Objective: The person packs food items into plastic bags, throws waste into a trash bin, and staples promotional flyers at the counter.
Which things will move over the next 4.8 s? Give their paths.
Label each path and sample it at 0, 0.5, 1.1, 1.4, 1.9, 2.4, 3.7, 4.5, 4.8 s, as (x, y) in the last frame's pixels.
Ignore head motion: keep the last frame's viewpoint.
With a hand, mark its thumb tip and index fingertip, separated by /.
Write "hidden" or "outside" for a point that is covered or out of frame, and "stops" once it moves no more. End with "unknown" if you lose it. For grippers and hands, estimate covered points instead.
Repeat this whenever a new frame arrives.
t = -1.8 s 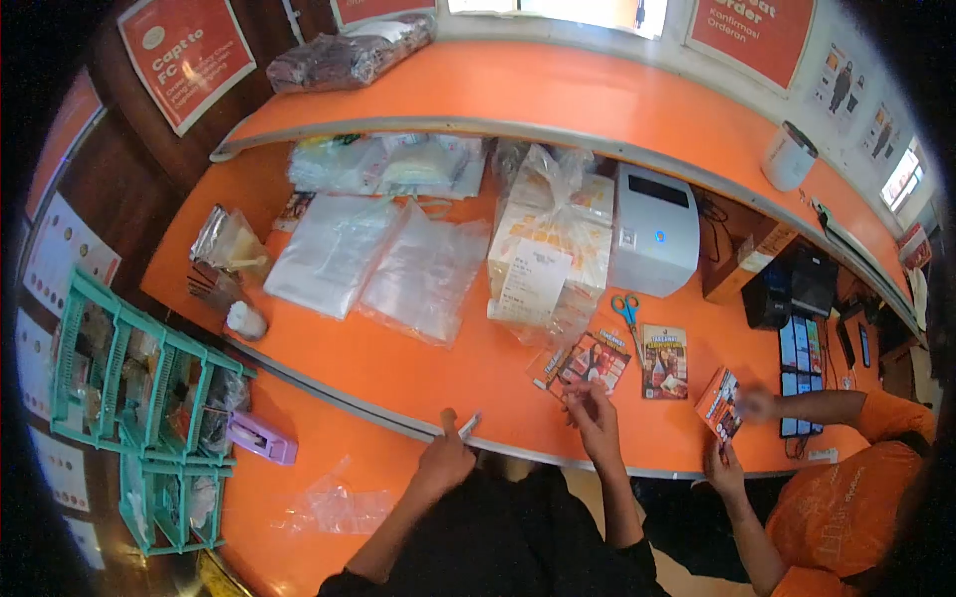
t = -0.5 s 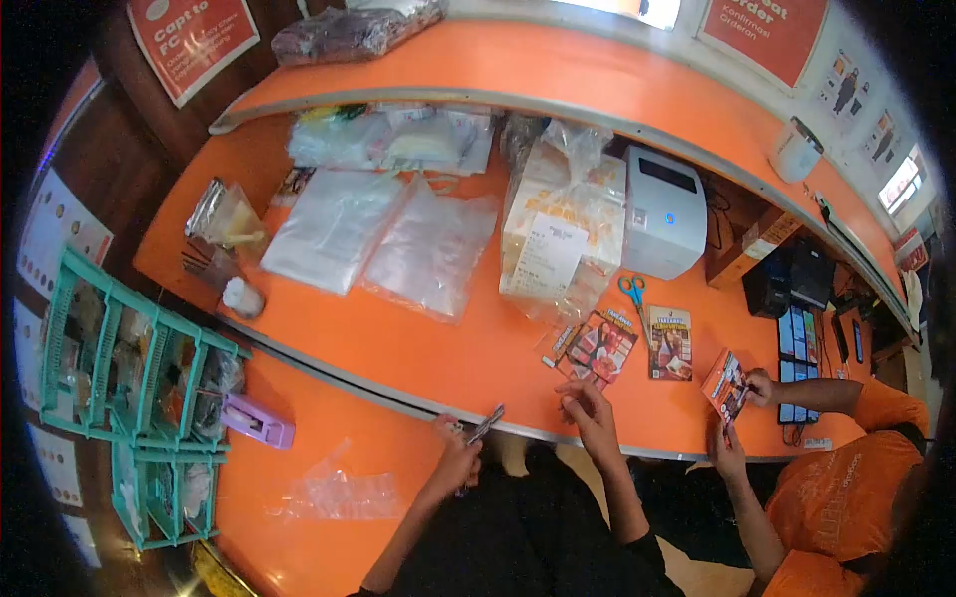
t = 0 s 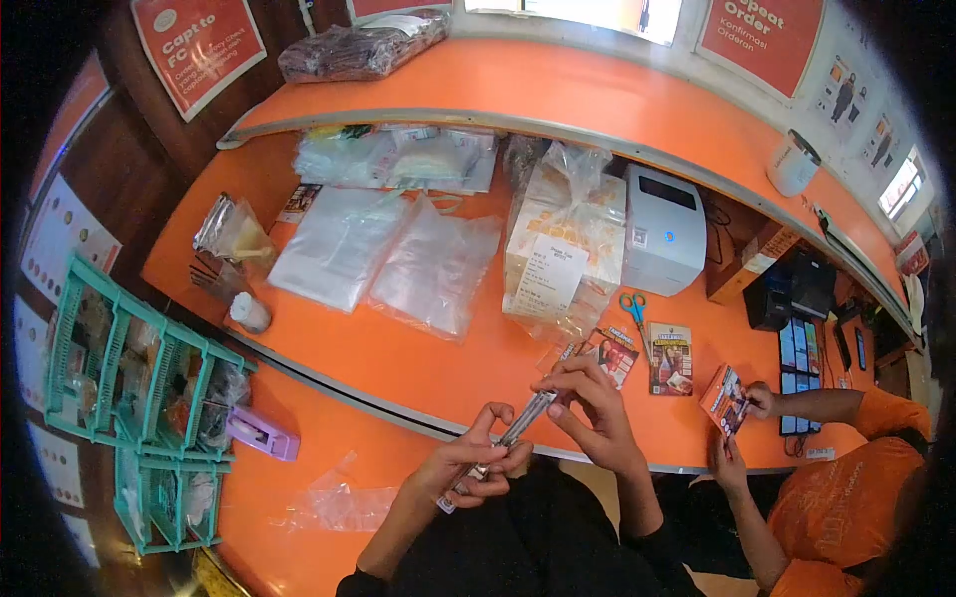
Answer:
small metal stapler with lilac trim: (508, 436) (527, 432) (567, 419) (582, 408) (618, 410) (612, 401) (459, 459) (568, 431) (590, 427)
left hand: (503, 441)/(508, 417) (536, 444)/(539, 397) (563, 428)/(569, 401) (584, 420)/(586, 383) (620, 426)/(626, 386) (604, 417)/(611, 382) (456, 448)/(479, 457) (560, 458)/(546, 431) (579, 455)/(571, 422)
right hand: (552, 403)/(543, 383) (565, 393)/(564, 377) (591, 391)/(594, 375) (610, 375)/(598, 364) (655, 378)/(642, 378) (631, 374)/(635, 375) (494, 488)/(493, 441) (580, 430)/(583, 376) (600, 428)/(615, 382)

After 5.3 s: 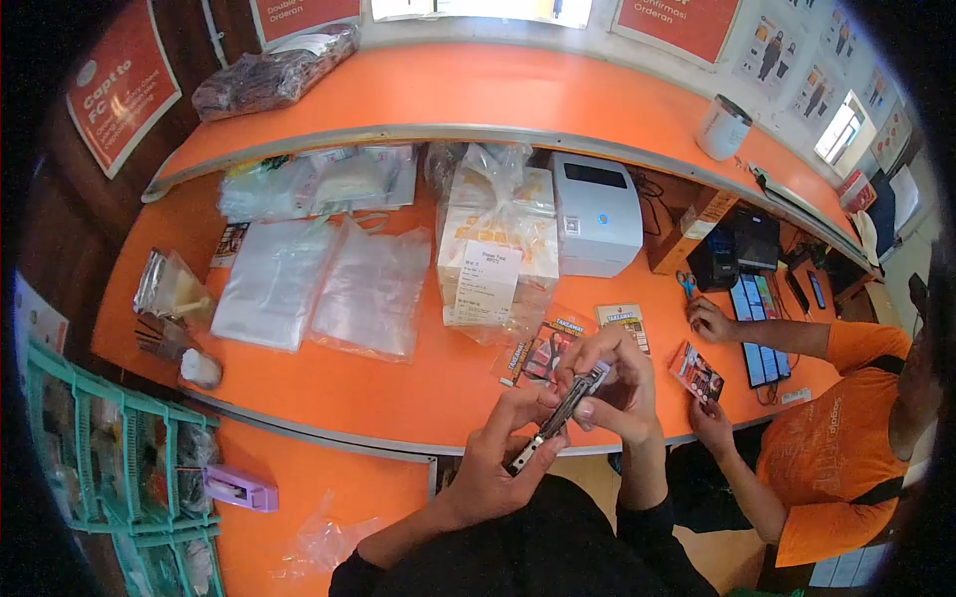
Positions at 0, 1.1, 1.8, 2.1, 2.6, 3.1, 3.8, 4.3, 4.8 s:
small metal stapler with lilac trim: (559, 416) (647, 382) (667, 372) (683, 373) (694, 354) (717, 343) (655, 328) (615, 310) (620, 285)
left hand: (557, 434)/(545, 391) (646, 404)/(637, 359) (651, 403)/(646, 359) (665, 407)/(665, 360) (686, 387)/(676, 357) (694, 388)/(697, 355) (645, 371)/(649, 358) (610, 338)/(607, 331) (612, 322)/(616, 311)
right hand: (578, 404)/(586, 362) (673, 370)/(676, 337) (686, 383)/(680, 326) (715, 383)/(693, 314) (712, 341)/(694, 284) (731, 341)/(708, 286) (684, 340)/(668, 308) (683, 285)/(688, 281) (675, 279)/(693, 276)

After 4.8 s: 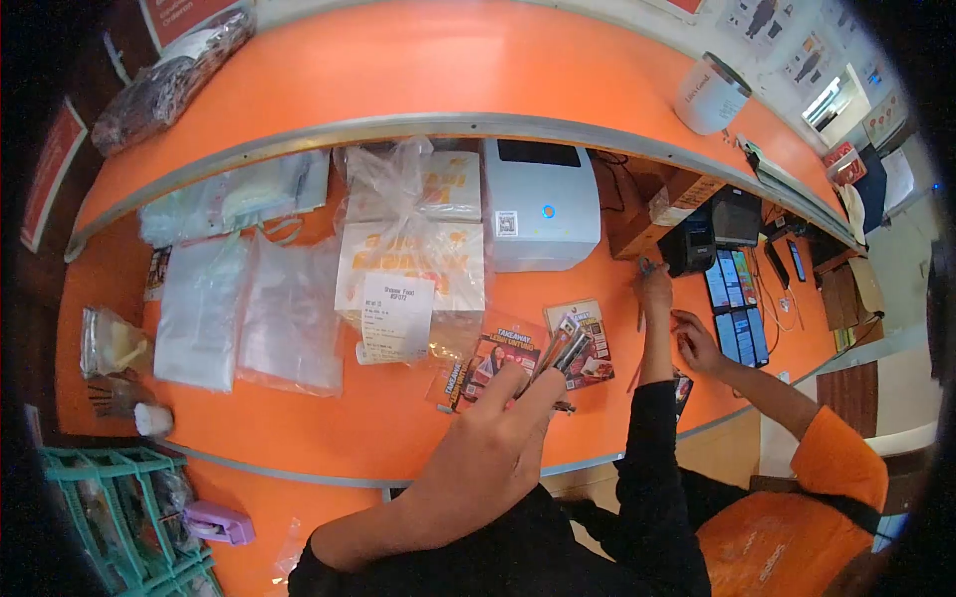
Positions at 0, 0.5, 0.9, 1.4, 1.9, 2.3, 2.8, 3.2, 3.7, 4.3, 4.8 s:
small metal stapler with lilac trim: (556, 358) (553, 397) (546, 417) (552, 418) (554, 409) (548, 402) (545, 403) (541, 392) (525, 357) (649, 286) (656, 260)
blue-handled scissors: (644, 276) (722, 359) (725, 441) (704, 469) (722, 368) (729, 420) (700, 469) (712, 471) (689, 402) (757, 457) (728, 402)
left hand: (542, 412)/(548, 399) (540, 447)/(550, 437) (534, 468)/(548, 456) (537, 480)/(567, 436) (536, 469)/(562, 434) (527, 462)/(554, 431) (532, 459)/(552, 441) (519, 442)/(537, 436) (494, 388)/(514, 387) (604, 279)/(611, 303) (607, 262)/(611, 277)
right hand: (641, 265)/(662, 260) (731, 336)/(751, 295) (748, 461)/(802, 463) (728, 493)/(790, 500) (752, 370)/(794, 338) (760, 438)/(811, 413) (725, 508)/(795, 472) (715, 487)/(791, 451) (683, 369)/(743, 364) (743, 421)/(750, 416) (711, 384)/(744, 383)

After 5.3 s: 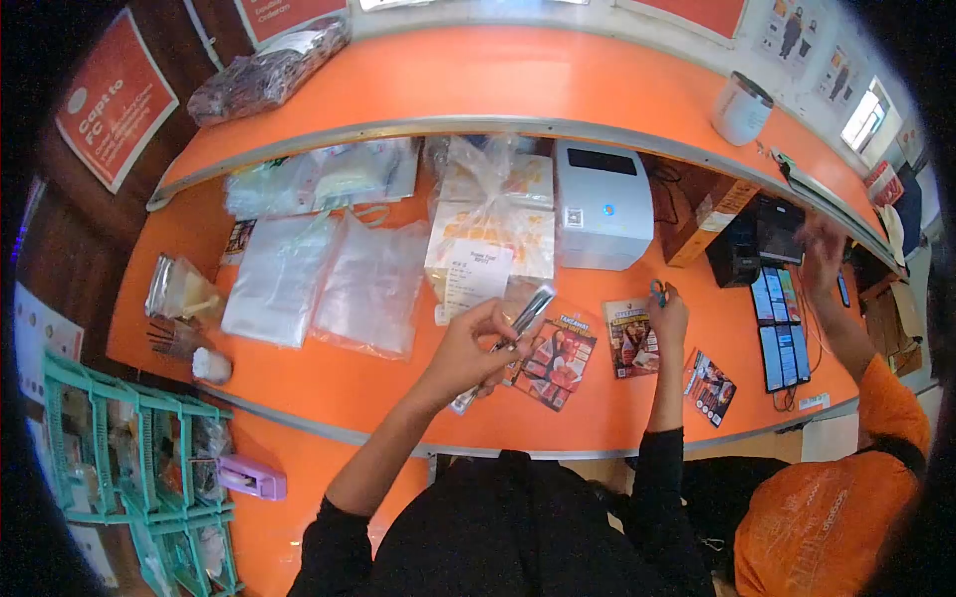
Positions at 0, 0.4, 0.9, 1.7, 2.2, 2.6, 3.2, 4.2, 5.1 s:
small metal stapler with lilac trim: (511, 336) (448, 384) (450, 385) (474, 391) (480, 403) (483, 404) (500, 396) (504, 398) (479, 410)
left hand: (528, 348)/(504, 338) (462, 370)/(441, 373) (460, 388)/(443, 382) (489, 405)/(460, 380) (499, 405)/(475, 387) (495, 391)/(478, 385) (495, 384)/(490, 377) (506, 389)/(503, 377) (482, 399)/(474, 385)
right hand: (654, 290)/(671, 276) (516, 373)/(519, 364) (508, 365)/(511, 355) (497, 372)/(500, 366) (501, 371)/(509, 363) (523, 377)/(523, 356) (518, 380)/(528, 344) (515, 384)/(522, 380) (496, 404)/(496, 387)

